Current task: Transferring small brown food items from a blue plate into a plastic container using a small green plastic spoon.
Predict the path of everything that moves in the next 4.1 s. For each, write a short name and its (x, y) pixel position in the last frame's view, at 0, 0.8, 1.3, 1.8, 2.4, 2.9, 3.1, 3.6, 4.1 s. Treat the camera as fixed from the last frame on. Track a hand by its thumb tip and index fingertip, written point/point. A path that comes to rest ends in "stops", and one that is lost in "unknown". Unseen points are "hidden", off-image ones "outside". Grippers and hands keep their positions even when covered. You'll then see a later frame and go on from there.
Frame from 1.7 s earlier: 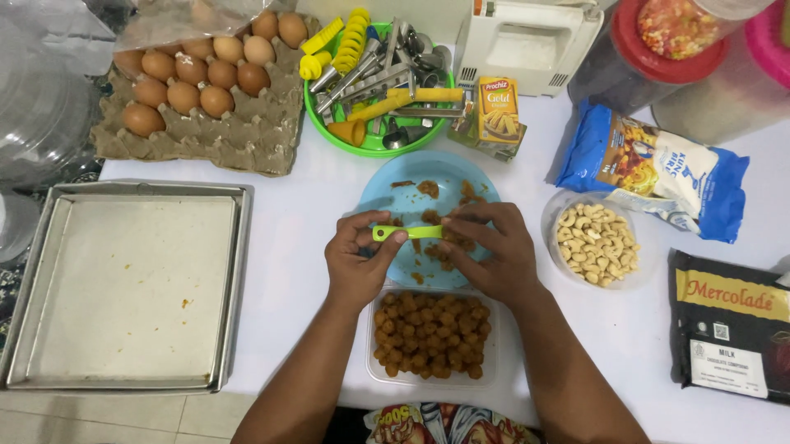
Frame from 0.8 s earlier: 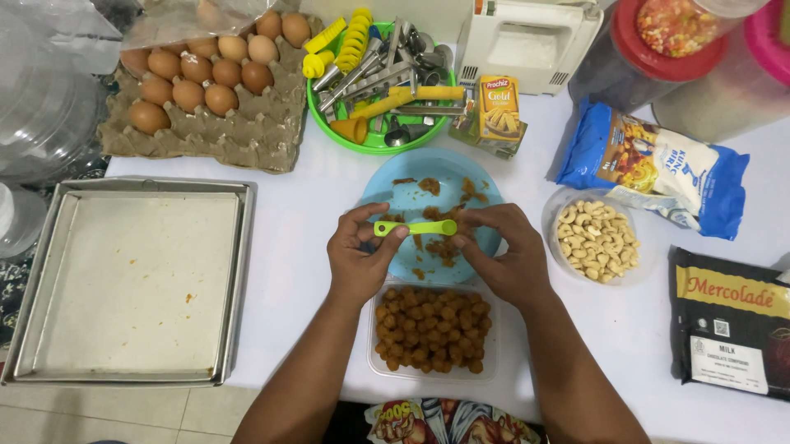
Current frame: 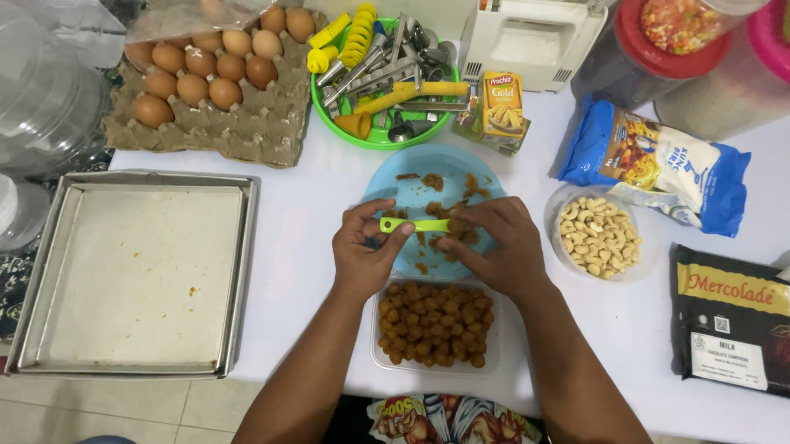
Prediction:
right hand: (443, 245)/(457, 214) (450, 243)/(463, 223) (456, 239)/(460, 223) (460, 240)/(462, 224) (454, 246)/(460, 210) (458, 239)/(456, 219) (451, 247)/(462, 225) (454, 247)/(457, 224) (462, 242)/(461, 218)

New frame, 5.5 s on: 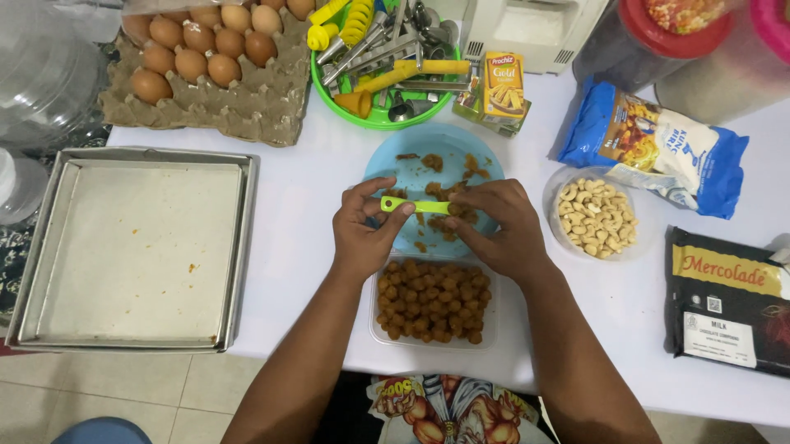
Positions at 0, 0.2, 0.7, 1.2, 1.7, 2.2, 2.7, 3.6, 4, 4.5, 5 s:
small green plastic spoon: (421, 206) (417, 202) (377, 174) (404, 177) (409, 178) (412, 175) (408, 167) (385, 170) (399, 177) (396, 163) (418, 169)
left hand: (411, 209)/(391, 181) (406, 205)/(388, 180) (367, 183)/(348, 171) (402, 192)/(393, 172) (412, 164)/(402, 175) (418, 161)/(406, 171) (418, 161)/(403, 159) (382, 182)/(379, 168) (399, 185)/(398, 170) (393, 171)/(395, 158) (416, 177)/(417, 165)
right hand: (449, 224)/(456, 198) (457, 223)/(471, 201) (469, 259)/(465, 235) (526, 228)/(518, 202) (522, 222)/(521, 199) (514, 222)/(511, 202) (513, 220)/(510, 202) (502, 221)/(503, 205) stops

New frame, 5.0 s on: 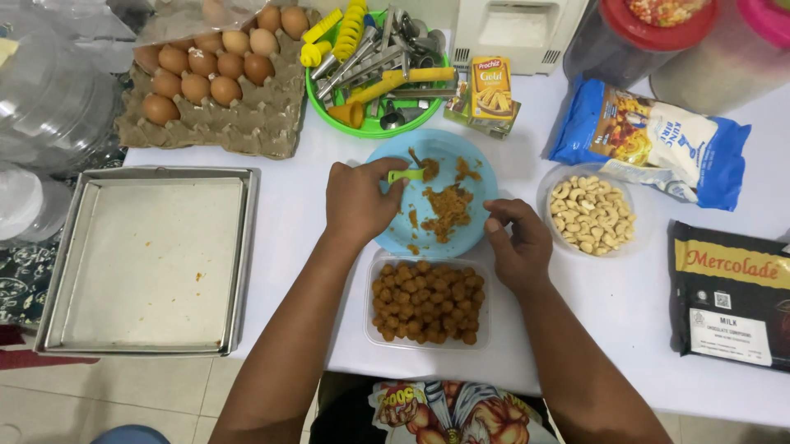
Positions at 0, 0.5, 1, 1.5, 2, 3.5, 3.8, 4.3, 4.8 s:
small green plastic spoon: (406, 175) (409, 192) (416, 199) (405, 202) (401, 191) (409, 198) (408, 199) (404, 199) (402, 196)
small ball of brown paste: hidden hidden (452, 204) (439, 203) (430, 183) (445, 191) (441, 191) (436, 194) (434, 189)
left hand: (405, 182)/(406, 171) (404, 199)/(401, 172) (405, 206)/(403, 177) (396, 211)/(391, 191) (393, 202)/(387, 188) (401, 208)/(393, 192) (401, 209)/(393, 192) (398, 208)/(388, 191) (394, 206)/(385, 190)
right hand: (488, 222)/(488, 208) (482, 219)/(487, 198) (446, 222)/(452, 195) (438, 214)/(437, 189) (434, 206)/(432, 188) (439, 205)/(448, 190) (444, 201)/(442, 187) (450, 201)/(440, 183) (454, 203)/(447, 187)

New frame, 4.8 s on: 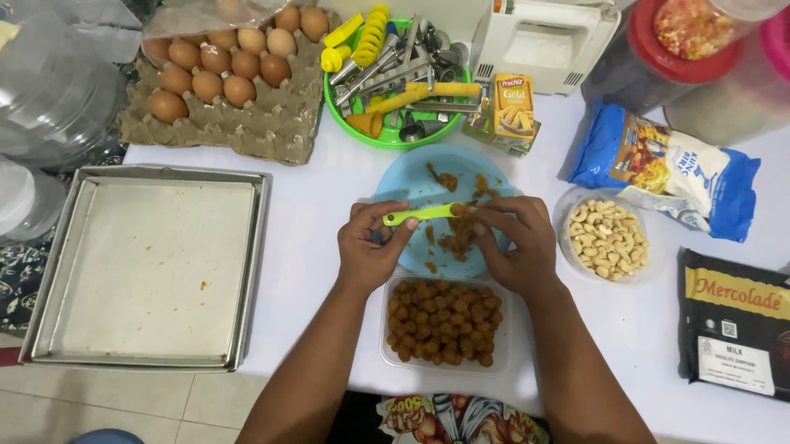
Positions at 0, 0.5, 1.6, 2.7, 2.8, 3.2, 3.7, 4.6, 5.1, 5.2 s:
small ball of brown paste: (458, 210) (467, 222) stops
left hand: (414, 223)/(406, 207) (422, 230)/(416, 210) stops
right hand: (479, 225)/(474, 209) (465, 236)/(467, 213) (463, 240)/(465, 211) (480, 240)/(461, 213) (480, 239)/(461, 215) (470, 233)/(472, 215) stops

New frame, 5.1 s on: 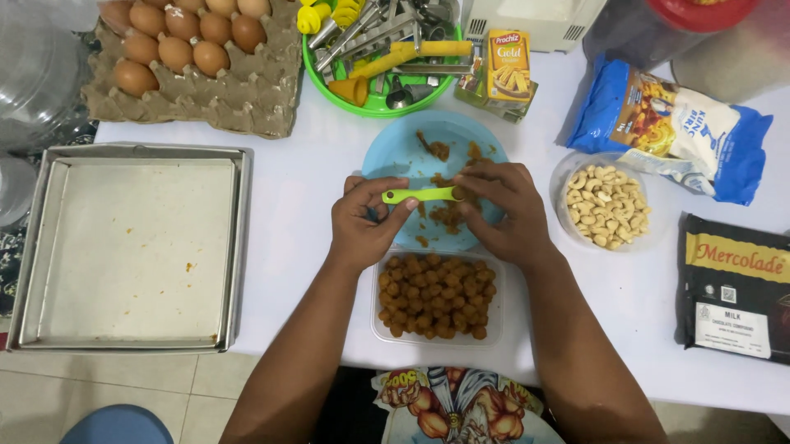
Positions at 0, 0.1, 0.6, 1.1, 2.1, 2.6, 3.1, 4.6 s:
right hand: (462, 208)/(460, 181) (458, 208)/(461, 183) (456, 211)/(466, 174) (461, 210)/(458, 185) (458, 212)/(465, 189) (456, 218)/(460, 189) (461, 212)/(457, 191) (462, 211)/(473, 191)

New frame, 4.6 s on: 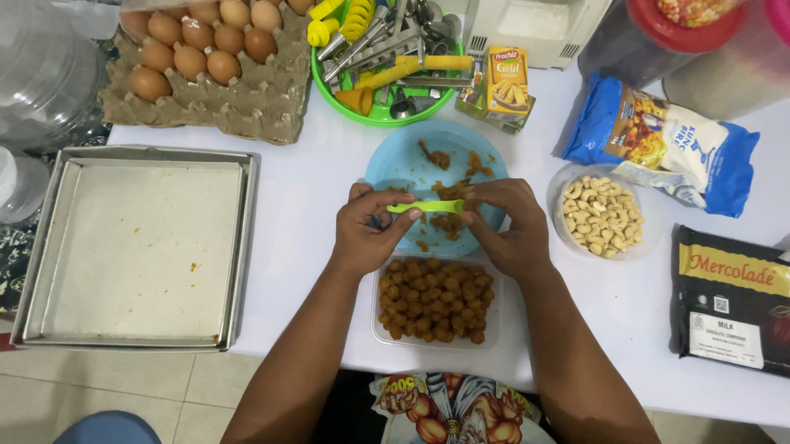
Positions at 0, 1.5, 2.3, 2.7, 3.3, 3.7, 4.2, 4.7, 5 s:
small green plastic spoon: (426, 206) (425, 207) (425, 206) (424, 206) (417, 203) (418, 202) (412, 202) (406, 197) (402, 185)
small ball of brown paste: (468, 206) (463, 209) (501, 252) (510, 282) (479, 283) hidden hidden hidden hidden
left hand: (418, 215)/(413, 200) (418, 215)/(411, 200) (414, 215)/(407, 201) (413, 214)/(406, 199) (408, 210)/(400, 199) (406, 209)/(398, 198) (398, 204)/(394, 188) (396, 197)/(383, 172) (398, 197)/(376, 168)
right hand: (462, 215)/(472, 196) (457, 223)/(466, 198) (502, 265)/(498, 244) (511, 297)/(500, 270) (488, 310)/(472, 275) (465, 314)/(457, 278) (491, 247)/(487, 232) (498, 223)/(497, 205) (505, 221)/(508, 205)

